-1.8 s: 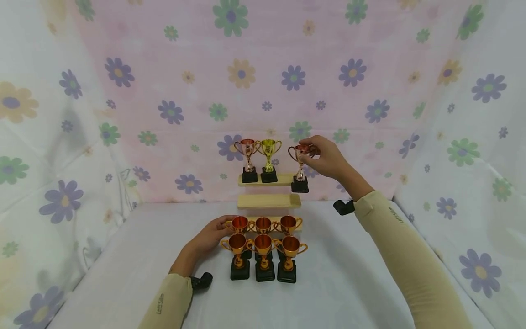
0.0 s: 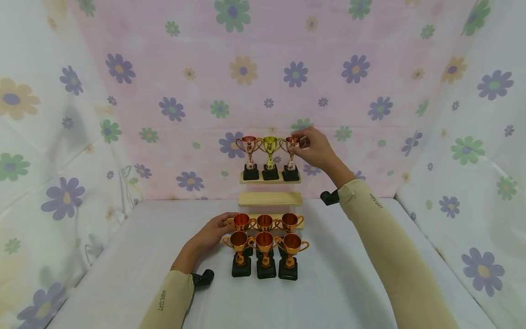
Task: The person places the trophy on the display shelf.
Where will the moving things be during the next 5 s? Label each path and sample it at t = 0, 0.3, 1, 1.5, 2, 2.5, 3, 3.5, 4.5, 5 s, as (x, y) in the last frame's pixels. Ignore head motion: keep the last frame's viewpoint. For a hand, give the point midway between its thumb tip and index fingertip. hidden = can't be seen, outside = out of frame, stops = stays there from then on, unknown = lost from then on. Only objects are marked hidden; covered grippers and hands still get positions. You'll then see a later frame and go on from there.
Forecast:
right hand: (286, 143) (286, 142) (288, 140) (298, 144) (307, 160) (307, 179) (297, 195) (285, 212) (281, 222) (281, 222)

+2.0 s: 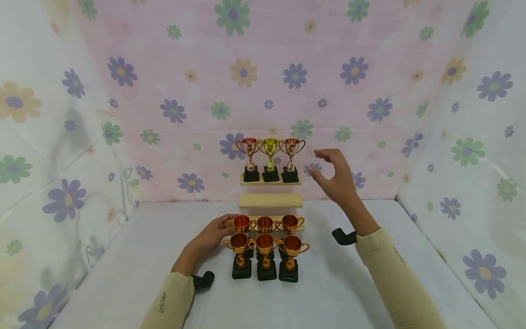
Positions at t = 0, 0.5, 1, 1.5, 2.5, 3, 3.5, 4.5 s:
orange-bronze trophy with black base: (289, 228) (289, 228) (289, 228) (289, 228) (290, 227) (290, 227) (294, 224) (297, 211)
right hand: (307, 161) (307, 180) (297, 196) (286, 213) (281, 223) (281, 223) (286, 217) (292, 199)

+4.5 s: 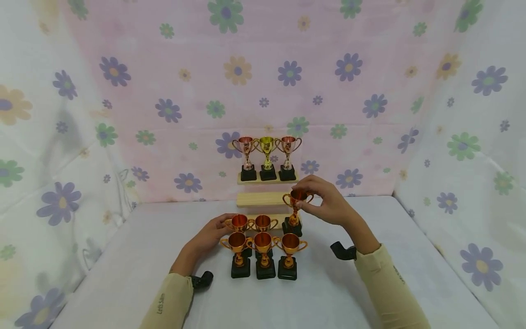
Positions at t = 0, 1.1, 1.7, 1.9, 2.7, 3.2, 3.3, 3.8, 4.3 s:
orange-bronze trophy with black base: (295, 209) (275, 188) (262, 183) (259, 181) (250, 179) stops
right hand: (289, 197) (268, 174) (254, 170) (251, 168) (241, 166) (240, 165) (241, 165) (241, 164) (252, 162)

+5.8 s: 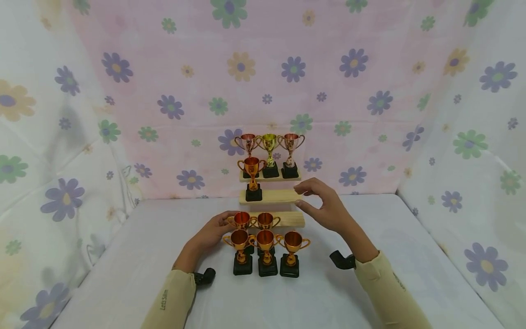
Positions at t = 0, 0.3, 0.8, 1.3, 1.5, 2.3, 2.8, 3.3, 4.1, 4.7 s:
orange-bronze trophy with black base: (291, 252) (291, 252) (291, 252) (291, 252) (291, 252) (293, 251) (296, 248) (298, 245) (299, 215) (295, 196)
right hand: (290, 197) (291, 202) (286, 222) (281, 236) (281, 240) (283, 244) (288, 241) (289, 237) (292, 205) (290, 186)

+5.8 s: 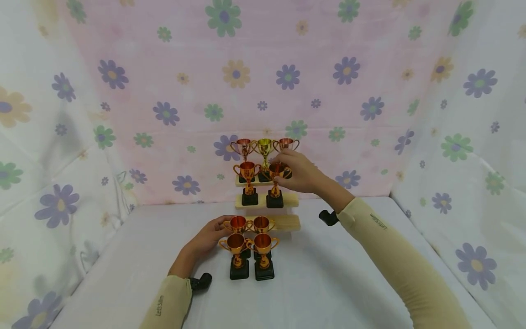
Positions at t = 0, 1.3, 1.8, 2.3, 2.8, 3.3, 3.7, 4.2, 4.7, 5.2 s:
right hand: (267, 172) (260, 169) (260, 168) (260, 168) (266, 166) (273, 174) (274, 186) (267, 203) (258, 215) (253, 221)

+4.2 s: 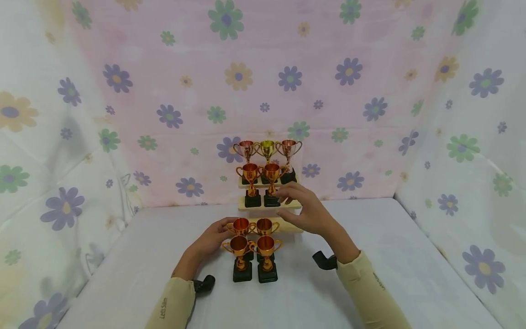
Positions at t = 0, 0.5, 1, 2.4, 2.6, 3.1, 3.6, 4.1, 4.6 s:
orange-bronze trophy with black base: (264, 230) (264, 230) (264, 230) (266, 228) (268, 226) (274, 221) (282, 215) (288, 208) (291, 200)
right hand: (269, 204) (261, 217) (256, 222) (257, 225) (259, 223) (267, 213) (274, 204) (281, 196) (285, 187)

